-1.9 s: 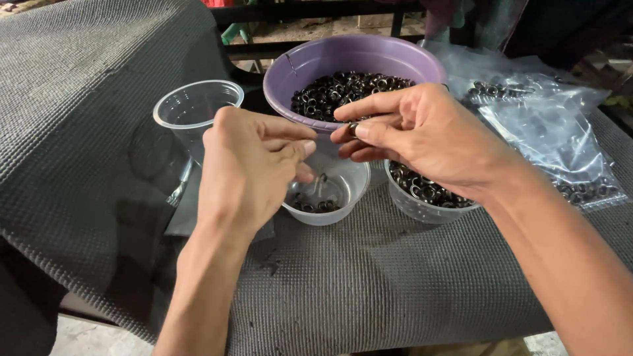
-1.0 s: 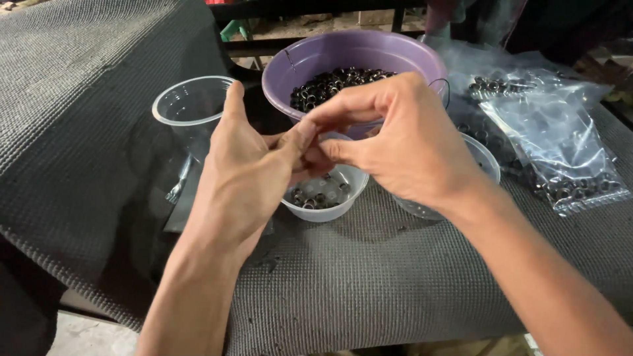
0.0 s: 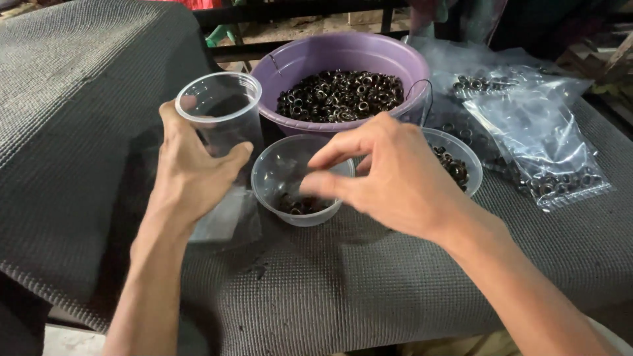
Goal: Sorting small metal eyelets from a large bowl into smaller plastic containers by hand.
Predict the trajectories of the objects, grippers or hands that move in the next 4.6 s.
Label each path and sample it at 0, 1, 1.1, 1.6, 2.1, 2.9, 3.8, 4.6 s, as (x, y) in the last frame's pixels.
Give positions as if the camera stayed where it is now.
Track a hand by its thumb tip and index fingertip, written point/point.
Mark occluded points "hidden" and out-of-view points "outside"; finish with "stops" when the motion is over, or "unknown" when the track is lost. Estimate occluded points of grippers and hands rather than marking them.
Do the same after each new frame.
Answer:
tall clear plastic cup: (226, 124) (215, 115) (215, 115) (219, 115) (223, 113) (222, 129) (214, 145) (217, 127)
small empty clear plastic bag: (220, 213) (220, 210) (222, 211) (205, 180) hidden hidden hidden (205, 169)
left hand: (247, 146)/(201, 108) (272, 181)/(224, 191) (260, 191)/(234, 201) (235, 211)/(225, 191) (218, 159)/(228, 151) (216, 158)/(219, 152) (158, 153)/(175, 121) (271, 187)/(244, 171)
right hand: (298, 188)/(305, 183) (272, 204)/(300, 215) (269, 138)/(281, 148) (242, 101)/(237, 117) (245, 95)/(239, 108) (248, 115)/(239, 129) (239, 153)/(224, 128) (412, 210)/(448, 110)

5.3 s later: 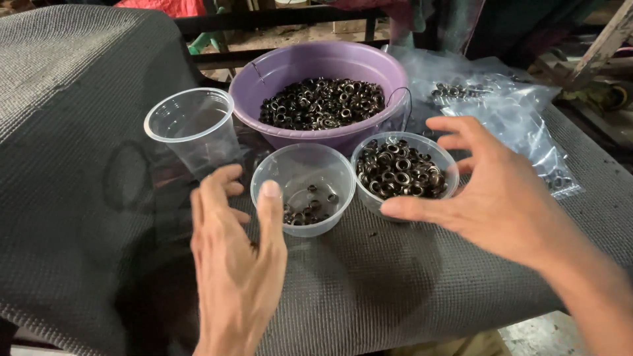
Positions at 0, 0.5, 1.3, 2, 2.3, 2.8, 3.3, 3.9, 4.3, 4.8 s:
left hand: (267, 187)/(240, 171) (299, 122)/(308, 104) (292, 119)/(309, 109) (325, 72)/(318, 72) (321, 69)/(312, 71) (320, 71)/(313, 72) (310, 87)/(305, 87) (296, 123)/(309, 99) (315, 105)/(320, 95) (294, 112)/(306, 108)
right hand: (387, 209)/(432, 126) (362, 98)/(359, 87) (343, 116)/(328, 129) (335, 88)/(332, 80) (328, 94)/(323, 80) (336, 86)/(333, 74) (336, 95)/(339, 79) (345, 99)/(339, 78) (355, 94)/(359, 69) (352, 82)/(354, 61)

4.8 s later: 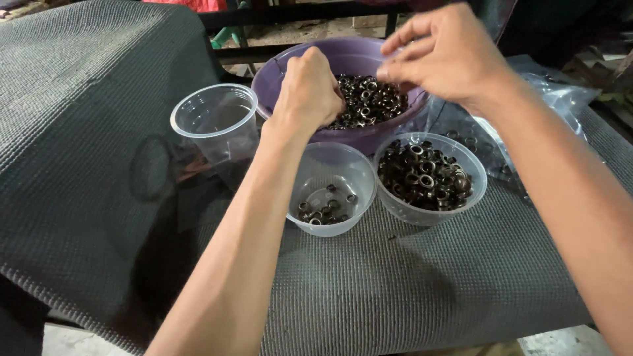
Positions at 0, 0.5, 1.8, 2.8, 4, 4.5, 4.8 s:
tall clear plastic cup: (221, 132) (221, 132) (221, 132) (221, 132) (224, 134) (232, 130) (234, 132)
left hand: (317, 109)/(329, 106) (336, 123)/(346, 98) (331, 107)/(347, 93) (273, 52)/(281, 63) (218, 103)/(213, 90) (242, 93)/(241, 78) (242, 100)/(241, 83)
right hand: (379, 80)/(382, 58) (315, 5)/(305, 11) (382, 114)/(371, 124) (388, 88)/(381, 88) (360, 116)/(357, 110) (335, 117)/(339, 114) (333, 124)/(342, 123)

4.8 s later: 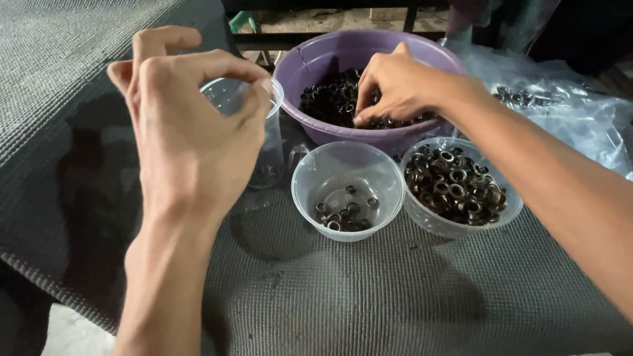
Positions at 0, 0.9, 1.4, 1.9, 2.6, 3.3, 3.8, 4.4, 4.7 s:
tall clear plastic cup: (253, 127) (239, 123) stops
left hand: (267, 94)/(267, 76) (355, 118)/(358, 91) (327, 117)/(333, 90) (340, 120)/(342, 110) (342, 120)/(339, 94) (333, 113)/(334, 93) (333, 110)/(337, 96) (363, 90)/(372, 88) (371, 84)/(374, 77)
right hand: (353, 122)/(363, 122) (399, 117)/(393, 113) (383, 126)/(376, 130) (380, 126)/(362, 130) (390, 101)/(381, 100) (360, 138)/(361, 134) (368, 127)/(375, 131) (375, 95)/(372, 92) (380, 76)/(372, 79)

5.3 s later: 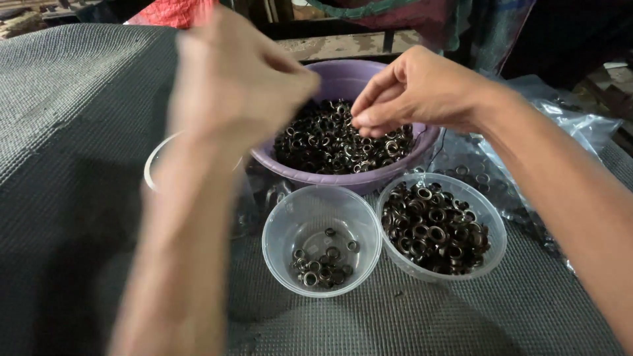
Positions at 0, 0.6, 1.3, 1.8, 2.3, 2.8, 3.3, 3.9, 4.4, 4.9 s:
tall clear plastic cup: (213, 181) (213, 181) (213, 181) (213, 181) (201, 177) (202, 158) (221, 165) (219, 181) (217, 173) (217, 170)
left hand: (309, 77)/(310, 79) (221, 159)/(226, 140) (315, 139)/(312, 118) (319, 146)/(338, 133) (328, 141)/(333, 109) (342, 130)/(346, 110) (229, 236)/(255, 235) (208, 152)/(206, 160) (201, 218)/(197, 138) (193, 149)/(213, 130)
right hand: (362, 126)/(353, 120) (358, 165)/(358, 161) (375, 156)/(362, 143) (367, 132)/(359, 128) (189, 202)/(194, 84) (176, 177)/(197, 103) (200, 182)/(219, 130) (189, 202)/(212, 124) (190, 203)/(215, 108) (359, 98)/(357, 95)

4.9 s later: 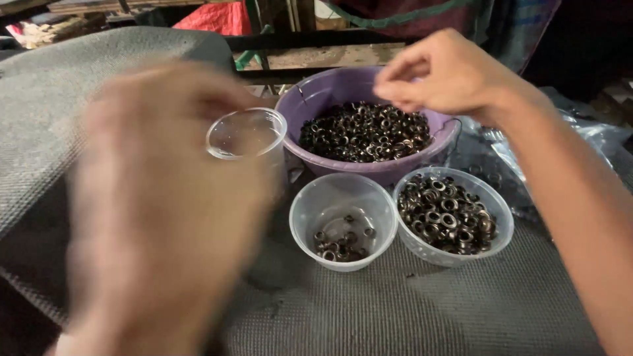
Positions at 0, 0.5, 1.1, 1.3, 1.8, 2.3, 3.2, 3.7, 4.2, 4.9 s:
left hand: (244, 127)/(259, 114) (378, 145)/(372, 129) (409, 149)/(405, 138) (398, 144)/(388, 128) (368, 142)/(372, 124) (387, 147)/(381, 132) (385, 135)/(386, 127) (402, 151)/(386, 133) (378, 225)/(361, 186) (368, 175)/(369, 172)
right hand: (379, 98)/(377, 96) (397, 141)/(400, 139) (429, 140)/(430, 137) (423, 143)/(425, 140) (401, 146)/(404, 144) (416, 133)/(410, 138) (411, 145)/(406, 139) (408, 128)/(395, 118) (410, 125)/(407, 117) (412, 119)/(394, 108)

